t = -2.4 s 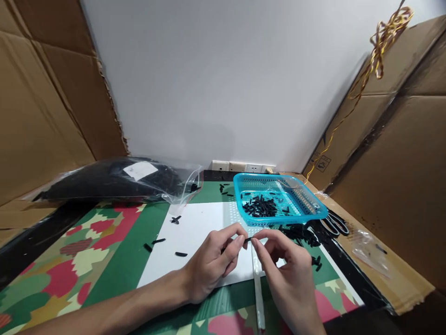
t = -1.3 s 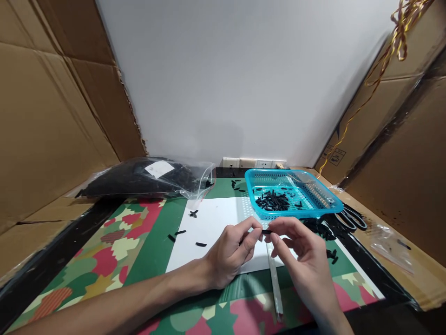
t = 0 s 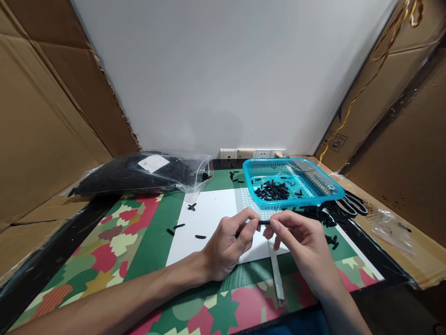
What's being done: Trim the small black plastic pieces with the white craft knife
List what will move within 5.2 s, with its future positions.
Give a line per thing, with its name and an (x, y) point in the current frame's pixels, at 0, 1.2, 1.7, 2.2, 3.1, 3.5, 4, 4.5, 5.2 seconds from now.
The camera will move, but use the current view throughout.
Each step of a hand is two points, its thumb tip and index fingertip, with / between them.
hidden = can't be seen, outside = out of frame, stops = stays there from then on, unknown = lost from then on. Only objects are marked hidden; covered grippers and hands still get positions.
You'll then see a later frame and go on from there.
small black plastic piece: hidden hidden hidden (254, 227) (261, 218) (262, 219) (263, 219) hidden hidden
left hand: (258, 221)/(258, 234) (247, 207)/(253, 229) (249, 202)/(256, 221) (254, 208)/(254, 230) (260, 215)/(252, 235) (259, 216)/(254, 235) (249, 205)/(256, 226) (246, 201)/(258, 224) (255, 210)/(256, 231)
right hand: (271, 221)/(266, 234) (296, 190)/(296, 190) (247, 236)/(240, 238) (261, 226)/(257, 233) (267, 224)/(265, 225) (268, 225)/(264, 226) (274, 226)/(269, 227) (298, 199)/(298, 191) (249, 242)/(244, 251)

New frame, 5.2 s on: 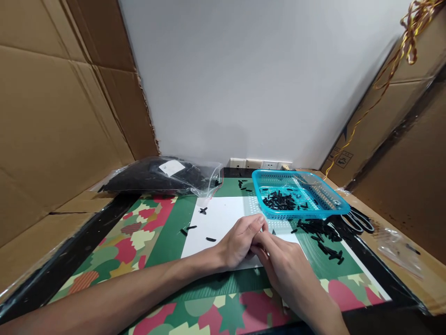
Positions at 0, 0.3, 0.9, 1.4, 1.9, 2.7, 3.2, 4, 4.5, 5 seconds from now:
small black plastic piece: hidden (274, 232) (273, 232) (272, 231) (269, 231) (269, 231) (296, 216) hidden hidden hidden
left hand: (265, 215)/(264, 236) (268, 219)/(266, 238) (271, 233)/(269, 249) (270, 231)/(265, 246) (267, 228)/(262, 244) (265, 226)/(259, 248) (266, 225)/(256, 247) (258, 212)/(255, 227) (263, 216)/(258, 235) (267, 222)/(266, 234)
right hand: (258, 245)/(253, 253) (278, 232)/(275, 235) (279, 229)/(275, 233) (278, 231)/(275, 233) (273, 234)/(273, 239) (274, 235)/(271, 245) (300, 224)/(298, 227) (245, 246)/(242, 249) (273, 232)/(269, 237) (277, 228)/(274, 236)

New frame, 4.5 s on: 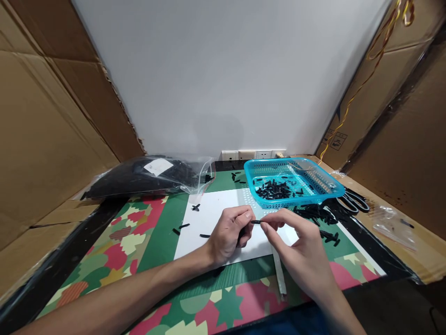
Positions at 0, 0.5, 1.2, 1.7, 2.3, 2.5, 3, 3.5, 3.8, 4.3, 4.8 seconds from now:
small black plastic piece: (256, 221) (261, 218) (264, 216) (264, 217) (265, 218) (264, 218) (310, 204) hidden hidden hidden hidden
left hand: (254, 210)/(250, 229) (258, 216)/(258, 227) (259, 216)/(259, 233) (258, 219)/(259, 234) (261, 219)/(265, 232) (260, 219)/(264, 232) (245, 203)/(254, 225) (240, 195)/(251, 225) (249, 198)/(254, 227) (256, 206)/(257, 230) (260, 212)/(253, 229)
right hand: (264, 225)/(260, 231) (268, 220)/(266, 229) (271, 214)/(270, 227) (271, 214)/(270, 228) (271, 215)/(271, 230) (272, 214)/(271, 230) (311, 210)/(311, 207) (242, 243)/(239, 245) (246, 242)/(239, 249) (264, 222)/(264, 228) (264, 217)/(264, 225)

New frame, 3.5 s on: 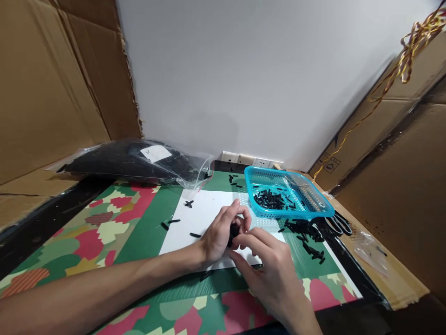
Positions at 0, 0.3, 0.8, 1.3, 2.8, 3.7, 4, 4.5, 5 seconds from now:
white craft knife: (267, 272) (267, 272) (267, 272) (267, 272) (267, 272) (254, 271) (249, 271) (273, 246) (376, 220)
small black plastic piece: hidden hidden (257, 230) (259, 224) (260, 222) (257, 214) (256, 215) (254, 211) (258, 218)
left hand: (243, 198)/(248, 231) (251, 203)/(250, 234) (257, 212)/(252, 237) (261, 219)/(250, 235) (261, 218)/(253, 232) (258, 214)/(250, 230) (256, 214)/(249, 229) (256, 210)/(248, 226) (259, 217)/(251, 235)
right hand: (237, 248)/(233, 249) (240, 247)/(232, 254) (264, 229)/(262, 235) (264, 224)/(261, 232) (266, 222)/(258, 230) unknown

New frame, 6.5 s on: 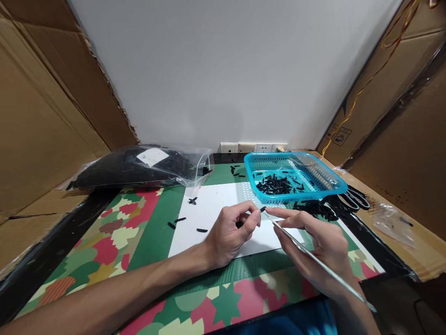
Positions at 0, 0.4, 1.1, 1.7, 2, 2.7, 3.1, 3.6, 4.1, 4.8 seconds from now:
white craft knife: (314, 258) (304, 259) (287, 266) (297, 249) (290, 248) (261, 242) stops
small black plastic piece: (262, 209) (260, 208) (257, 205) (256, 207) (226, 194) (205, 200) (195, 203) stops
small black plastic piece: hidden hidden hidden hidden hidden hidden hidden hidden (264, 220) (260, 209)
handful of black plastic pieces: (240, 223) (241, 224) (238, 221) (235, 219) (223, 218) (193, 215) (246, 227) (244, 233) (244, 236) (243, 231)
left hand: (263, 210)/(256, 228) (264, 211)/(258, 227) (258, 205)/(249, 225) (259, 209)/(248, 227) (227, 197)/(211, 214) (218, 199)/(211, 217) (257, 207)/(256, 229) (260, 211)/(253, 231) (267, 212)/(262, 230) (262, 204)/(257, 217)
right hand: (279, 233)/(280, 234) (280, 231)/(273, 233) (271, 227)/(265, 241) (285, 223)/(280, 230) (286, 223)/(282, 236) (273, 225)/(265, 226) (246, 246)/(238, 245) (251, 235)/(246, 241) (274, 221)/(273, 222) (241, 258)/(235, 264)

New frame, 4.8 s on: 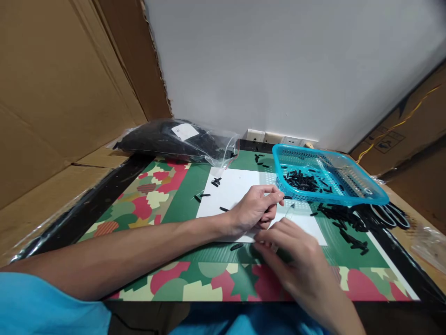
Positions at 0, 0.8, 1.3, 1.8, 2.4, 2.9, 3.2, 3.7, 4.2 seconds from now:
small black plastic piece: (287, 197) (287, 197) (287, 197) (287, 196) (288, 197) (288, 197) (288, 197) (293, 206) (293, 207)
small black plastic piece: (236, 247) (239, 250) (292, 254) (304, 253) (300, 248) (297, 245) (300, 240) hidden hidden
left hand: (291, 192)/(281, 204) (290, 191)/(281, 204) (292, 191)/(281, 203) (290, 191)/(281, 203) (293, 191)/(282, 203) (292, 192)/(281, 204) (293, 193)/(281, 204) (298, 201)/(284, 211) (299, 201)/(288, 215)
right hand: (261, 239)/(255, 243) (250, 242)/(243, 251) (295, 254)/(315, 239) (310, 253)/(308, 252) (305, 249)/(307, 249) (303, 248)/(307, 247) (307, 246)/(315, 243) (303, 213)/(300, 208) (298, 212)/(293, 212)

